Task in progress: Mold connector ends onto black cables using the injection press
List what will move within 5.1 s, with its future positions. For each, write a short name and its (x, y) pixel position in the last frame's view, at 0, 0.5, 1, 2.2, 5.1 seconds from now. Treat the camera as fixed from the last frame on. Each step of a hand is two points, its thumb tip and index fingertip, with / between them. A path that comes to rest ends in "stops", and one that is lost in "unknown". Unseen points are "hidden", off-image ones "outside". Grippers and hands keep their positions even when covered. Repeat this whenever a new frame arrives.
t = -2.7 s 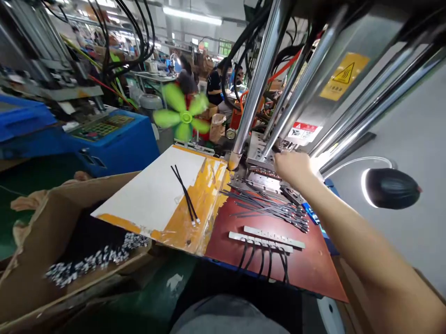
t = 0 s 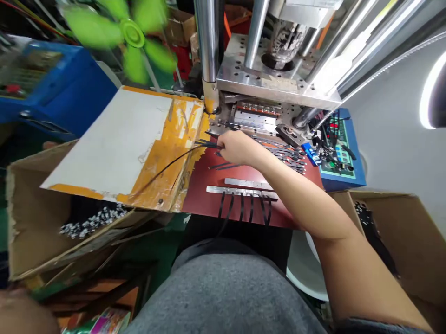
slotted metal fixture bar: (242, 193) (242, 193) (246, 196) (251, 120) hidden
bunch of black cables: (245, 207) (245, 207) (247, 215) (244, 155) hidden
single black cable with white tip: (174, 162) (180, 174) stops
single black cable with white tip: (173, 164) (175, 184) stops

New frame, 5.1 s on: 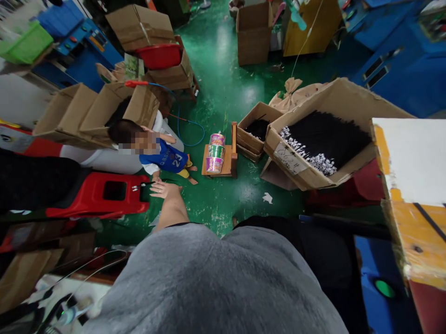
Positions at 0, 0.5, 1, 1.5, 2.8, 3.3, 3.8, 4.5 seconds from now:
bunch of black cables with white tips: hidden hidden (278, 178) outside hidden outside outside outside

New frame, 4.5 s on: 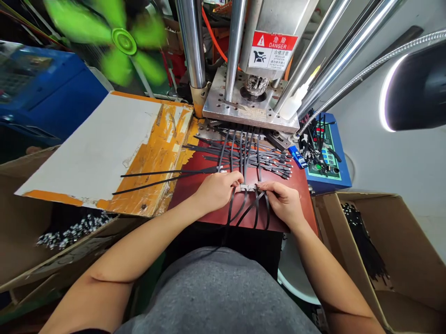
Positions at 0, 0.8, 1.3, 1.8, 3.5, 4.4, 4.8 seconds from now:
slotted metal fixture bar: hidden hidden hidden hidden (245, 120) (275, 157) (294, 181)
slotted metal fixture bar: (247, 187) (242, 187) (243, 188) (232, 200) (241, 200) stops
bunch of black cables: (242, 153) (242, 153) (242, 153) (242, 153) (234, 164) (250, 180) (262, 193)
bunch of black cables with white tips: (247, 210) (236, 217) stops
single black cable with white tip: (169, 172) (163, 169) (198, 186) hidden (215, 222) stops
left hand: (236, 187)/(242, 186) (210, 171)/(207, 174) (192, 220)/(201, 210) (178, 195)/(196, 198) unknown
right hand: (267, 190)/(259, 189) (275, 187)/(272, 183) (271, 193)/(265, 186) (264, 204)/(256, 198) (274, 114)/(270, 112) (272, 177)/(281, 161) (355, 176)/(343, 177)

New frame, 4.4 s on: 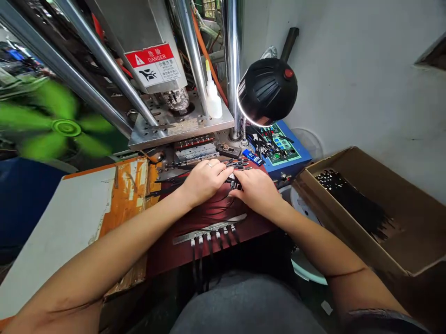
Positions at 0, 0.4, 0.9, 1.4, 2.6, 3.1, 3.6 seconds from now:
slotted metal fixture bar: (230, 172) (252, 187) (247, 191) (237, 192) (230, 200) stops
bunch of black cables: (216, 202) (234, 208) (230, 208) (217, 201) (223, 216) (255, 170) (272, 145)
left hand: (226, 176)/(231, 169) (219, 180)/(227, 174) (217, 192)/(222, 191) (220, 199)/(216, 203) (224, 209)/(223, 225) (209, 220)/(218, 210) (172, 241)/(181, 235)
right hand: (232, 192)/(233, 175) (291, 161)/(286, 165) (296, 191)/(288, 188) (249, 181)/(246, 183) (260, 197)/(239, 189) unknown

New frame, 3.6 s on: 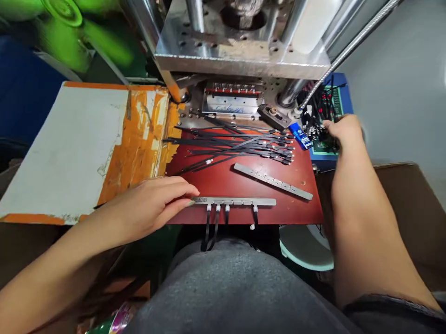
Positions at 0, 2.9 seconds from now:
slotted metal fixture bar: (272, 181) (259, 201)
slotted metal fixture bar: (233, 201) (191, 247)
left hand: (192, 203)/(200, 198) (154, 201)/(168, 180)
right hand: (323, 119)/(337, 118) (275, 223)/(261, 202)

